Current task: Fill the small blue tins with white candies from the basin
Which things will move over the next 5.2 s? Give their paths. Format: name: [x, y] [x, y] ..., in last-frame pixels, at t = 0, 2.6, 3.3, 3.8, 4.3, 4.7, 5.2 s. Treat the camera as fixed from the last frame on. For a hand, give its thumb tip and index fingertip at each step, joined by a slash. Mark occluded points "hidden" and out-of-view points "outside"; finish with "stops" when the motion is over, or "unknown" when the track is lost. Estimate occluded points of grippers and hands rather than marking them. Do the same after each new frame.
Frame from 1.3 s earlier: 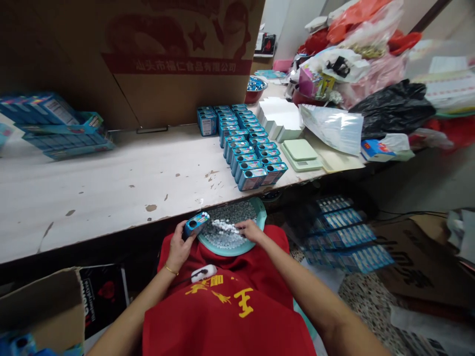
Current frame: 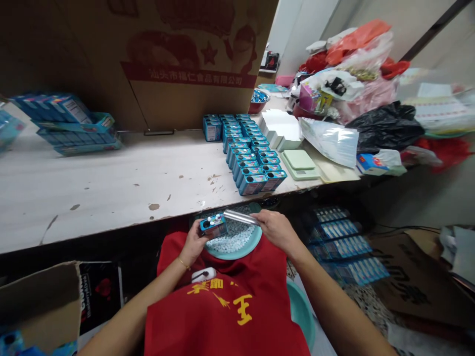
small blue tin: [213, 226] [195, 182] stops
small blue tin: hidden outside [174, 270] [173, 245] [212, 228] [212, 230] [198, 229]
narrow metal scoop: [241, 218] [234, 241] [225, 239] [219, 238] [232, 221] [225, 221] [224, 231]
left hand: [213, 235]/[209, 222] outside [175, 299]/[183, 252] [183, 268]/[168, 230] [216, 245]/[209, 214] [215, 245]/[209, 217] [203, 240]/[193, 216]
right hand: [260, 220]/[249, 217] [243, 248]/[242, 245] unknown

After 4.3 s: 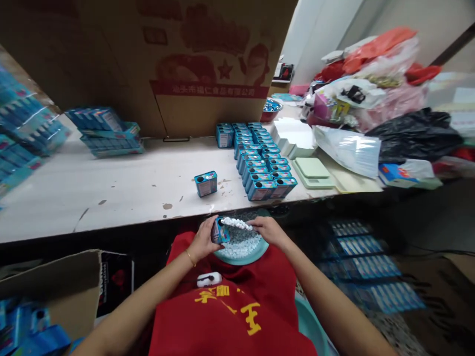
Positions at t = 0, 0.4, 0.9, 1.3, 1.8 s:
small blue tin: [220, 230] [220, 232] [207, 230] [205, 230] [218, 231]
narrow metal scoop: [239, 224] [232, 224] [231, 235] [231, 241] [234, 224]
left hand: [223, 248]/[218, 217] [222, 248]/[217, 219] [211, 241]/[203, 217] [210, 241]/[200, 218] [219, 242]/[215, 216]
right hand: [254, 228]/[245, 226] [240, 221]/[238, 222] unknown

